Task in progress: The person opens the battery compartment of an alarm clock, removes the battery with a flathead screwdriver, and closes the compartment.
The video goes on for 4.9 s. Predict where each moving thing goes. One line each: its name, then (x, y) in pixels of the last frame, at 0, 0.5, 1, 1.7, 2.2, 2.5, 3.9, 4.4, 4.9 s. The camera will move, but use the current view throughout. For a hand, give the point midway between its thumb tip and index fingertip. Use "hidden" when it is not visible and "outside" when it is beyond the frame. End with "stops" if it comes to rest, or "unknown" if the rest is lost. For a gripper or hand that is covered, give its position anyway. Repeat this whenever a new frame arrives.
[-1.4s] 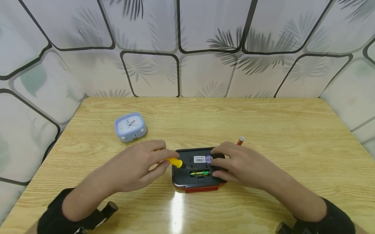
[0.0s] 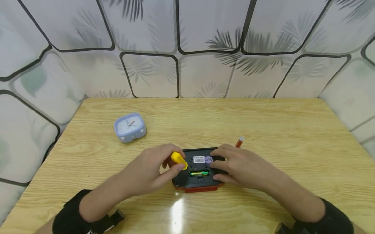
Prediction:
yellow-handled screwdriver: (183, 164) (172, 161) (167, 172) (168, 172) (168, 172) (172, 171) (170, 163) (165, 153) (160, 157)
green battery: (200, 174) (200, 174) (203, 175) (203, 174) (204, 175) (205, 174) (204, 176) (207, 174) (207, 175)
left hand: (183, 163) (167, 158) (160, 173) (160, 175) (161, 176) (165, 176) (164, 168) (161, 158) (154, 163)
right hand: (212, 174) (212, 173) (213, 173) (213, 174) (212, 173) (213, 173) (206, 177) (199, 185) (203, 185)

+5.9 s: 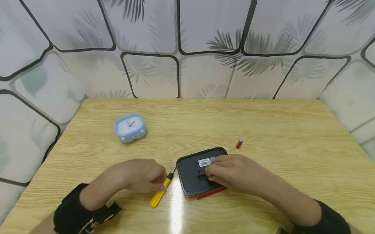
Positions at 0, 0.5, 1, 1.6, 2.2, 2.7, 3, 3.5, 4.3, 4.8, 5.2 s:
green battery: (208, 174) (209, 174) (209, 174) (213, 169) (218, 164) (236, 143) (240, 138) (246, 131) (249, 138) stops
left hand: (162, 187) (184, 190) (181, 193) (180, 190) stops
right hand: (210, 178) (210, 176) (210, 176) (215, 174) (221, 166) (237, 147) (240, 141) (249, 131) (250, 139) (249, 139) (245, 136)

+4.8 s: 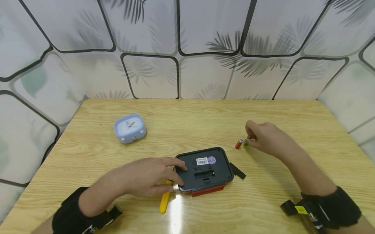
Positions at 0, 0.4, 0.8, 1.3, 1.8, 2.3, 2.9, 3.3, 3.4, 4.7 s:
black battery cover: (238, 171) (238, 171) (238, 171) (238, 171) (235, 169) (235, 168) (234, 165) (236, 162) (236, 160) (209, 178)
right hand: (249, 139) (245, 137) (245, 131) (240, 164) (237, 174) (239, 171) (241, 168) (244, 166) (243, 166) (215, 179)

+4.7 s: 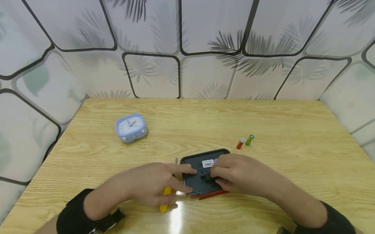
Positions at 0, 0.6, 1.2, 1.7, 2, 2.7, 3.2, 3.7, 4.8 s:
red alarm clock with black back: (207, 174) (207, 174) (207, 174) (207, 173) (207, 173) (208, 174) (208, 174) (210, 166) (198, 164)
black battery cover: (210, 178) (207, 178) (207, 178) (207, 178) (207, 179) (210, 179) (212, 178) (213, 171) (209, 175)
right hand: (216, 179) (213, 180) (213, 180) (213, 184) (212, 186) (215, 187) (209, 175) (211, 166) (207, 178)

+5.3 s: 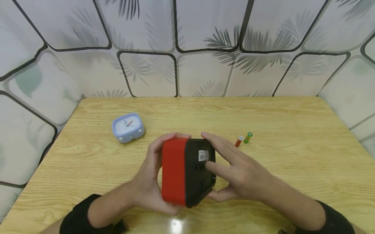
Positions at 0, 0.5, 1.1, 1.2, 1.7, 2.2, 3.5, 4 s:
red alarm clock with black back: (188, 172) (186, 173) (188, 181) (189, 182) (202, 190) (202, 191) (169, 152) hidden
left hand: (181, 167) (180, 168) (185, 178) (187, 181) (200, 193) (203, 195) (175, 151) unknown
right hand: (203, 178) (202, 178) (204, 170) (203, 170) (198, 172) (199, 168) (204, 167) unknown

